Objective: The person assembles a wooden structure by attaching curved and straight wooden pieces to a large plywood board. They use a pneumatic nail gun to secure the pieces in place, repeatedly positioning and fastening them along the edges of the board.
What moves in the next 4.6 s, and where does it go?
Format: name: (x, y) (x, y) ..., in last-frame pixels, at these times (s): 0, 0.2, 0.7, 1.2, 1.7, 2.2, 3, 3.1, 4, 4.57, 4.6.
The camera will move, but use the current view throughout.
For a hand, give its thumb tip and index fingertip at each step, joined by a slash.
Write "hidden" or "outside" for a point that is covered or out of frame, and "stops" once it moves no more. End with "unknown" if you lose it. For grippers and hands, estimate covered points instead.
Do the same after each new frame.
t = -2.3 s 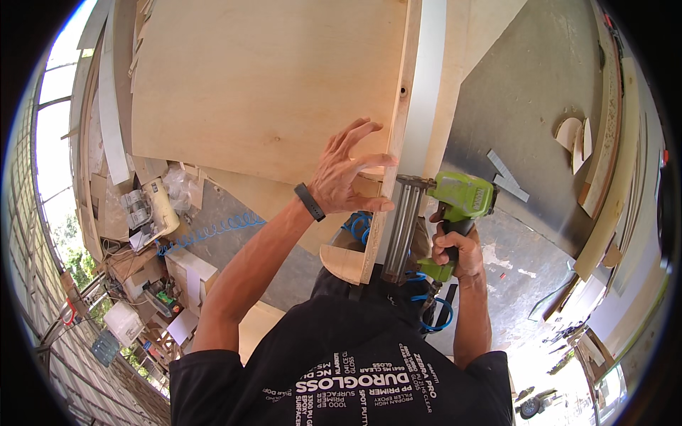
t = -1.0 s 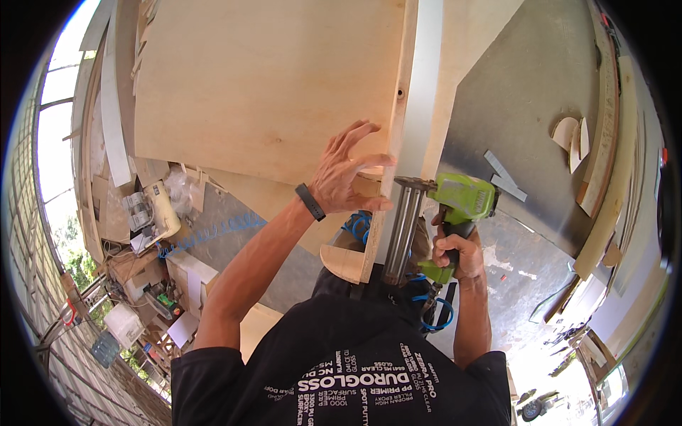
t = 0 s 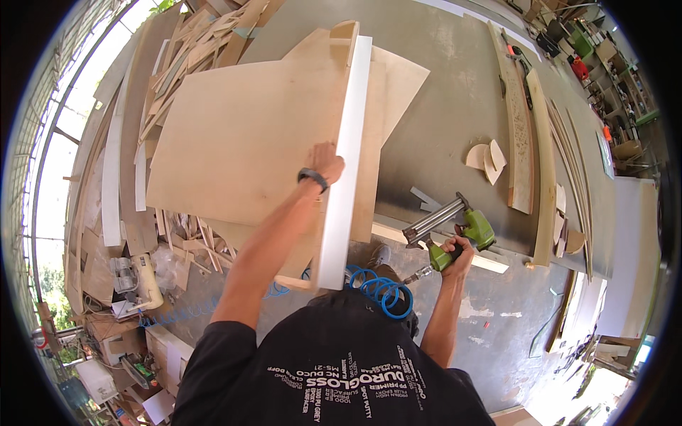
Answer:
green pneumatic nail gun: (456, 230) (461, 222) (462, 199) (459, 194) (459, 194) (459, 194) (459, 194) (459, 194) (462, 200) (414, 195) (409, 195)
long wooden frame with white side and curved ribs: (342, 154) (313, 154) (333, 168) (347, 167) (355, 166) (358, 184) stops
small curved plywood piece: (497, 155) (497, 155) (497, 155) (497, 155) (502, 152) (319, 146) (333, 166) (333, 165) (339, 169) (338, 176) (338, 175)
left hand: (334, 156)/(329, 154) (302, 161)/(296, 156) (307, 214)/(296, 211) (333, 214)/(329, 210) (341, 204)/(335, 186) (306, 191)/(300, 176) (324, 175)/(324, 163) (327, 174)/(329, 165) (338, 174)/(344, 169) (337, 182)/(340, 178) (337, 182)/(340, 178)
right hand: (457, 236)/(456, 224) (458, 227)/(456, 217) (460, 203)/(455, 203) (491, 186)/(495, 191) (499, 154)/(504, 156) (328, 148)/(334, 148) (369, 174)/(369, 173) (364, 185)/(364, 182) (469, 204)/(472, 207) (426, 202)/(417, 197) (420, 205)/(411, 199)

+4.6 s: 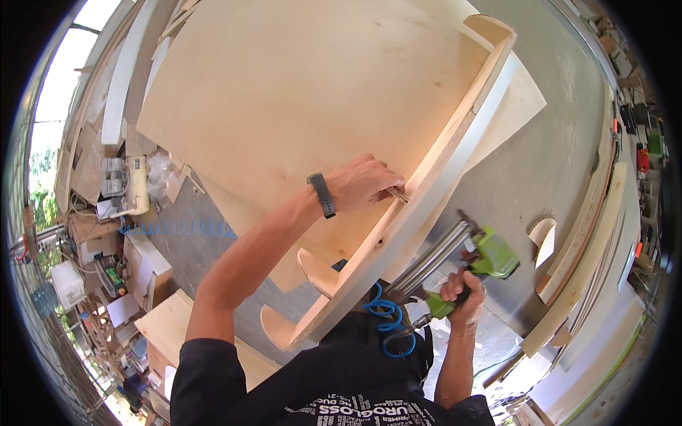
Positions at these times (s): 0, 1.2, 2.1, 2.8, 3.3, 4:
green pneumatic nail gun: (469, 267) (446, 251) (440, 248) stops
left hand: (391, 196)/(397, 193) (403, 235)/(397, 175) (397, 232)/(396, 174) (393, 228)/(397, 170) stops
right hand: (469, 272)/(462, 251) (431, 274)/(425, 258) (420, 268)/(417, 257) stops

